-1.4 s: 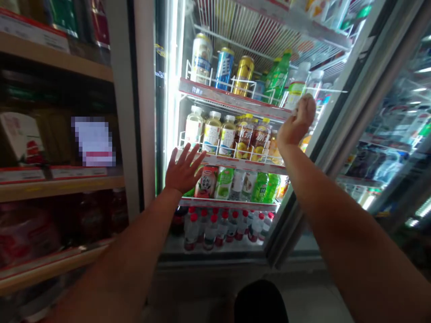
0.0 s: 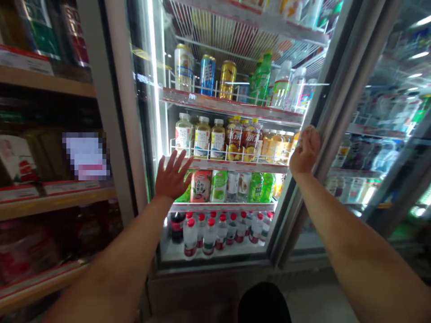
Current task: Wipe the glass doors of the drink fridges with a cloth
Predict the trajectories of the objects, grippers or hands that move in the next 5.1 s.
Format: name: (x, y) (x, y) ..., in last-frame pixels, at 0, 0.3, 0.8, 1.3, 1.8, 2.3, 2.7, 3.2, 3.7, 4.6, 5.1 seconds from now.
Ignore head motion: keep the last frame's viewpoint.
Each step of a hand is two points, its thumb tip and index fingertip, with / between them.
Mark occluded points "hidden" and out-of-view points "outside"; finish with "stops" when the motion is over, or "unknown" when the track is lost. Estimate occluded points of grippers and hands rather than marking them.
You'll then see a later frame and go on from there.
small off-white cloth: (308, 135) (285, 118) (177, 117) (235, 139) (281, 149) (200, 130) (177, 114) (229, 100) (275, 87) (267, 116) (286, 136)
right hand: (303, 148)/(303, 131) (276, 133)/(277, 110) (178, 138)/(170, 128) (241, 155)/(227, 146) (280, 159)/(273, 144) (203, 148)/(189, 134) (190, 133)/(167, 120) unknown

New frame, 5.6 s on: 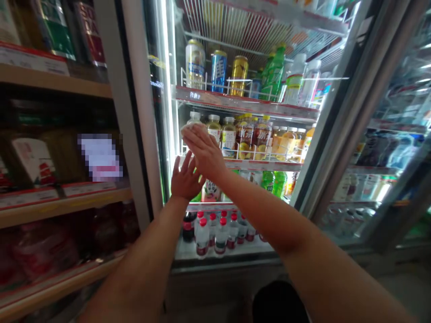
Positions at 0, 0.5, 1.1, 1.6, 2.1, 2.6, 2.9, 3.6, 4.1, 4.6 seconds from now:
small off-white cloth: (191, 130) (260, 72) (291, 119) (194, 140) (309, 138) (298, 154) (226, 169) (272, 173) (296, 167) (212, 193)
right hand: (194, 149)/(182, 137) (257, 92)/(253, 66) (286, 133)/(283, 111) (198, 157)/(187, 147) (305, 149)/(304, 132) (293, 164)/(292, 147) (227, 185)/(217, 172) (269, 185)/(264, 172) (291, 175)/(293, 159) (219, 204)/(205, 199)

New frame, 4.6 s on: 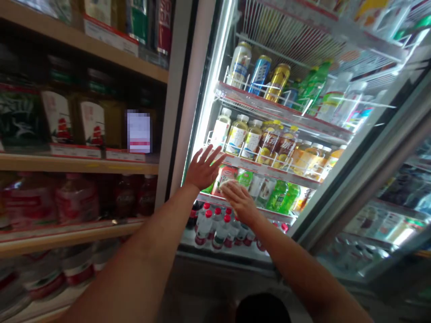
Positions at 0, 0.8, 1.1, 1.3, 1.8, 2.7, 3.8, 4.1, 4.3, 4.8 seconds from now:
small off-white cloth: (228, 188) (310, 89) (275, 118) (253, 144) (338, 99) (278, 174) (334, 105) (306, 163) (281, 195) (299, 179)
right hand: (231, 199)/(220, 191) (303, 100)/(304, 84) (269, 137)/(263, 120) (254, 163)/(245, 150) (327, 111)/(340, 87) (275, 185)/(274, 170) (329, 116)/(331, 100) (302, 174)/(303, 159) (283, 206)/(276, 195) (300, 190)/(293, 179)

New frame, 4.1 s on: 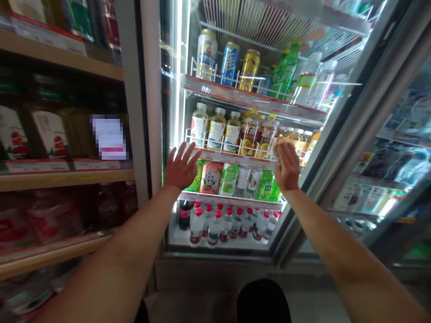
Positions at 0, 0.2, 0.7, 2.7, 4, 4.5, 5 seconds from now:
small off-white cloth: (282, 150) (263, 184) (278, 167) (298, 47) (285, 80) (238, 124) (229, 141)
right hand: (280, 161)/(278, 146) (266, 195)/(258, 185) (281, 177)/(272, 167) (289, 60)/(294, 35) (276, 96)/(287, 71) (240, 140)/(232, 123) (233, 157)/(222, 145)

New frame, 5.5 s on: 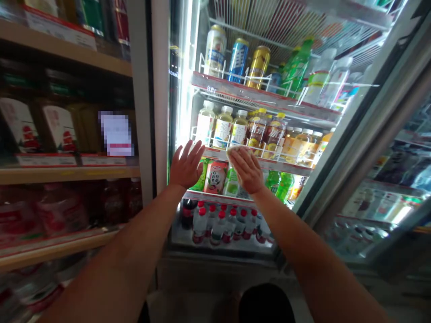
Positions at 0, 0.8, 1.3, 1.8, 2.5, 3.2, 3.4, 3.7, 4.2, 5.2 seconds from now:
small off-white cloth: (235, 153) (223, 171) (278, 84) (335, 66) (259, 98) (240, 146) (230, 168) (221, 199) (269, 126) (254, 201)
right hand: (237, 168)/(229, 156) (228, 185)/(214, 181) (282, 103)/(273, 84) (328, 72)/(336, 45) (257, 116)/(253, 92) (239, 161)/(233, 145) (233, 183)/(223, 173) (226, 213)/(216, 206) (269, 144)/(263, 126) (254, 210)/(247, 199)

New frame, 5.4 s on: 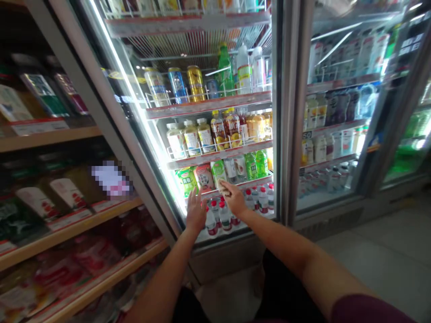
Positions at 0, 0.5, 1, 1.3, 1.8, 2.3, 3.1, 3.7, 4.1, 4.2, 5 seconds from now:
small off-white cloth: (223, 187) (213, 196) (199, 191) (187, 183) (192, 184) (193, 185) (200, 192) (198, 189) (205, 192) (200, 189) (208, 176)
left hand: (204, 199)/(202, 189) (207, 194)/(207, 189) (205, 194)/(208, 188) (196, 183)/(196, 177) (199, 185)/(200, 179) (199, 187)/(201, 180) (207, 199)/(207, 191) (205, 196)/(206, 188) (209, 198)/(210, 191) (205, 196)/(208, 188) (213, 187)/(216, 179)
right hand: (226, 193)/(219, 183) (221, 202)/(213, 192) (242, 169)/(245, 157) stops

